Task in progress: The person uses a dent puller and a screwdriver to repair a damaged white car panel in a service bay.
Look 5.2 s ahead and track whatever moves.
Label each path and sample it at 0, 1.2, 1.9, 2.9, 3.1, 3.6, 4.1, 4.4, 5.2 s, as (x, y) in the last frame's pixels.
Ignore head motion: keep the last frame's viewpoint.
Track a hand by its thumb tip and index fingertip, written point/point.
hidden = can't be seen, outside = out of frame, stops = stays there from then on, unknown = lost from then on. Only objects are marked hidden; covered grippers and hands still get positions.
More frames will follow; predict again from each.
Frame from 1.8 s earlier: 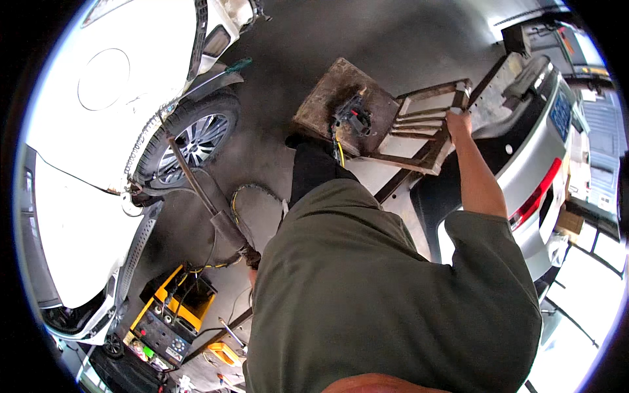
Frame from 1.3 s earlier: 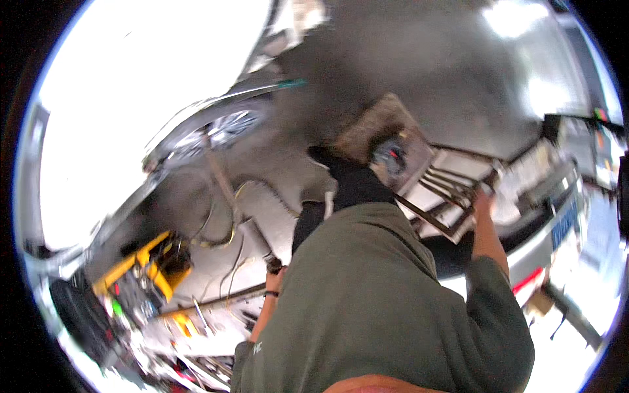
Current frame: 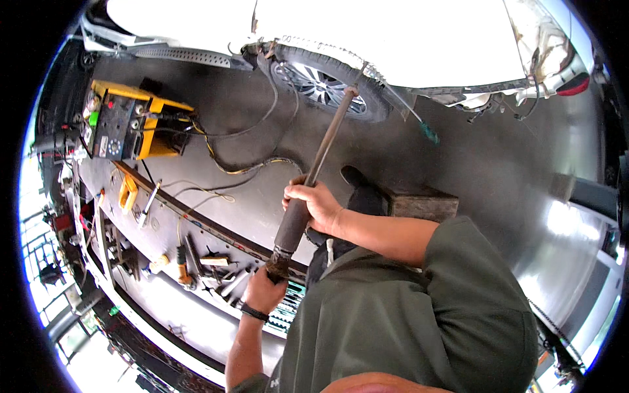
metal slide hammer dent puller: (310, 184) (307, 200) (317, 196) (324, 194) (324, 184) (328, 167) (327, 158) (326, 158) (323, 160)
left hand: (284, 280)/(275, 273) (278, 290)/(278, 282) (291, 296)/(283, 294) (301, 299)/(293, 293) (301, 294)/(293, 290) (300, 290)/(302, 278) (322, 200)/(315, 200) (327, 206)/(320, 207) (323, 208)/(317, 207)
right hand: (289, 191)/(291, 184) (301, 175)/(293, 177) (343, 86)/(340, 94) (311, 201)/(304, 191) (320, 167)/(310, 159) (344, 123)/(329, 148) (341, 128)/(323, 150) (391, 111)/(379, 116) (404, 104)/(400, 107)

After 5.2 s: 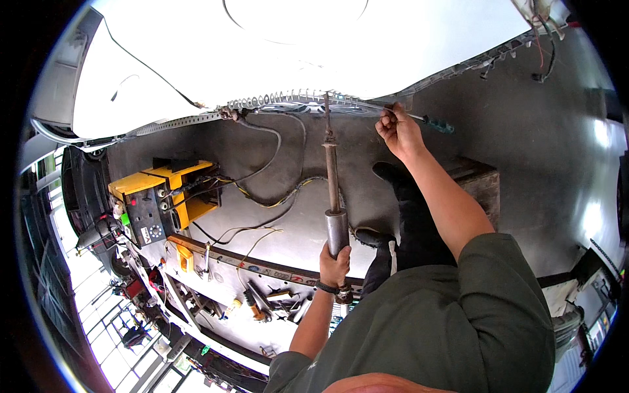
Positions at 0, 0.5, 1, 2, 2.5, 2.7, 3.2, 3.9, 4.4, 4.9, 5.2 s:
metal slide hammer dent puller: (334, 198) (325, 198) (324, 196) (326, 215) (316, 225) (312, 229) (315, 231) (320, 264) (319, 267) (337, 266) (316, 294)
left hand: (348, 247)/(344, 246) (338, 248)/(335, 246) (336, 245)/(331, 244) (335, 260)/(331, 257) (298, 254)/(320, 261) (292, 259)/(316, 268) (310, 312)/(323, 305) (332, 329)/(329, 321) (326, 343)/(325, 338) (329, 346)/(326, 343) (329, 333)/(326, 327)
right hand: (396, 104)/(391, 111) (397, 104)/(393, 110) (398, 105)/(394, 111) (322, 207)/(320, 211) (297, 212)/(297, 223) (294, 222)/(294, 233) (296, 224)/(297, 235) (303, 265)/(303, 260) (305, 145)/(311, 145) (317, 119)/(318, 128) (302, 237)/(304, 244)

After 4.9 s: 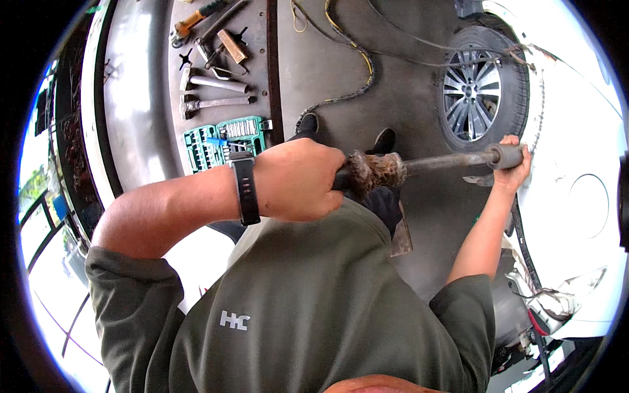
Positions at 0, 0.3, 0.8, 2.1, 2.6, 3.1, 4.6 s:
metal slide hammer dent puller: (432, 163) (430, 157) (288, 64) (474, 158) (489, 117) (481, 101) (475, 115)
left hand: (336, 192)/(321, 179) (335, 175)/(323, 158) (218, 172)/(212, 164) (502, 181)/(489, 181) (490, 122)/(479, 116) (482, 100)/(472, 95) (477, 119)/(468, 112)
right hand: (525, 150)/(515, 144) (499, 153)/(488, 149) (216, 113)/(215, 105) (451, 143)/(455, 141) (512, 167)/(507, 151) (515, 167)/(507, 156) (517, 164)/(515, 157)

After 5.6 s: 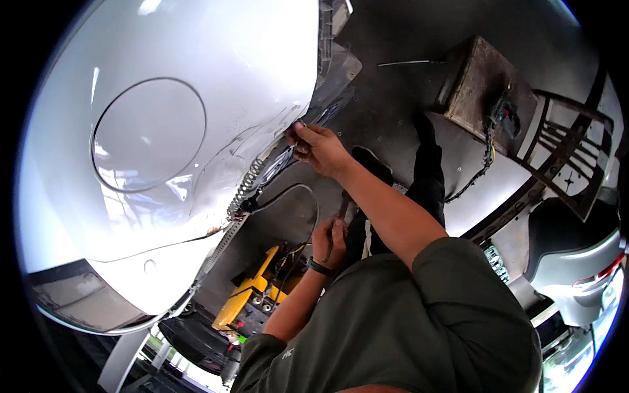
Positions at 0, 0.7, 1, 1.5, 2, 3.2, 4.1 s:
metal slide hammer dent puller: (337, 218) (348, 214) (348, 213) (343, 212) (347, 220) (377, 222) (362, 177)
left hand: (340, 221)/(345, 227) (348, 218)/(352, 224) (347, 216)/(353, 222) (344, 218)/(349, 224) (354, 221)/(360, 228) (382, 218)/(390, 223) (357, 184)/(359, 190)
right hand: (294, 128)/(290, 135) (298, 126)/(292, 137) (298, 127)/(293, 137) (310, 120)/(305, 131) (306, 117)/(306, 132) (316, 112)/(331, 107) (390, 140)/(393, 143)

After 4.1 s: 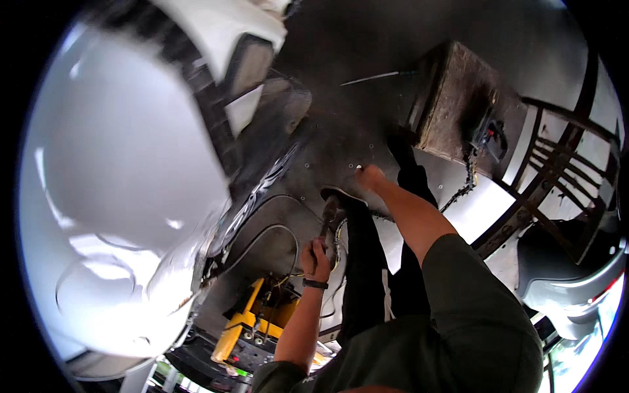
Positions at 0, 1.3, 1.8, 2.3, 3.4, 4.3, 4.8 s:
metal slide hammer dent puller: (323, 231) (328, 198) (330, 204) (333, 204) (336, 212) (327, 211) (329, 207)
green-handled screwdriver: (383, 76) (375, 111) (355, 120) (372, 104) (254, 160) (251, 169) (251, 174)
left hand: (317, 241)/(322, 244) (302, 230)/(312, 234) (308, 231)/(318, 237) (323, 214)/(330, 216) (342, 216)/(346, 215) (328, 212)/(334, 211) (332, 209)/(337, 207)
right hand: (357, 175)/(361, 178) (368, 116)/(374, 112) (350, 127)/(354, 128) (359, 113)/(353, 111) (252, 152)/(256, 151) (253, 162)/(251, 165) (255, 167)/(255, 169)

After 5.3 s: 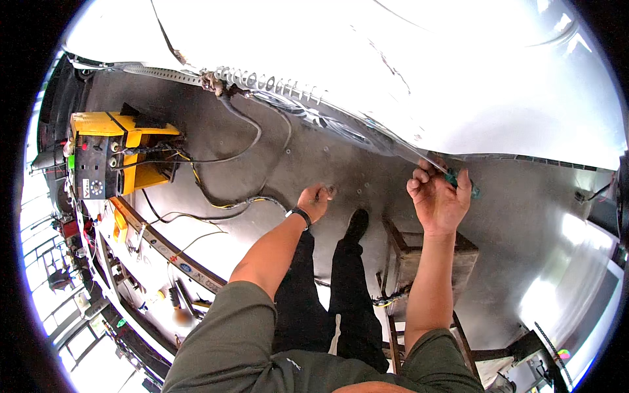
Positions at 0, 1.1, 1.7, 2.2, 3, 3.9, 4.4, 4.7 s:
green-handled screwdriver: (432, 164) (428, 159) (431, 161) (426, 158) (418, 152) (414, 148) stops
left hand: (323, 192)/(327, 198) (323, 187)/(327, 193) (322, 183)/(326, 188) (316, 183)/(321, 189) stops
right hand: (469, 173)/(441, 163) (486, 179)/(464, 173) (475, 189)/(460, 172) (469, 184)/(454, 171) (460, 177)/(448, 170) (453, 175)/(447, 169) (452, 173)/(444, 169) (450, 180)/(446, 168)

